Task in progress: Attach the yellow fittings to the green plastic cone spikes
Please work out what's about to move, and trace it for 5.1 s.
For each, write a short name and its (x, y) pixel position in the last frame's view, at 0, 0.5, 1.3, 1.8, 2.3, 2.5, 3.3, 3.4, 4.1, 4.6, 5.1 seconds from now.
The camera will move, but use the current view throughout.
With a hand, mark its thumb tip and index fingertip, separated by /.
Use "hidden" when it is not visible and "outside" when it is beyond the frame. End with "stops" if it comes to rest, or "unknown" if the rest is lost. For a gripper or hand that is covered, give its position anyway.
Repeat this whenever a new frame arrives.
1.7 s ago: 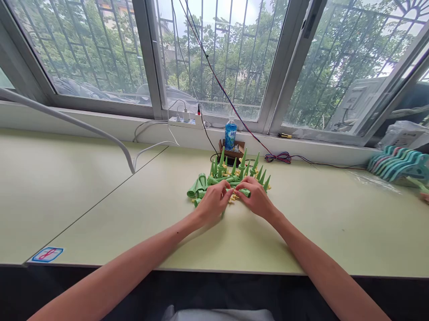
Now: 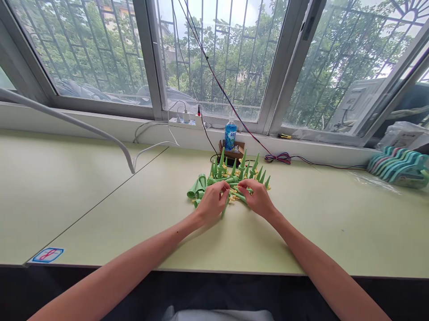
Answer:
green plastic cone spike: (225, 204) (225, 202) (227, 200) (224, 196) (223, 194) (223, 194) (226, 193) stops
left hand: (229, 191)/(230, 193) (229, 197)/(235, 188) (226, 206)/(236, 192) (225, 200)/(232, 188) (224, 198)/(230, 188) (224, 198)/(230, 188) (229, 199)/(233, 189) stops

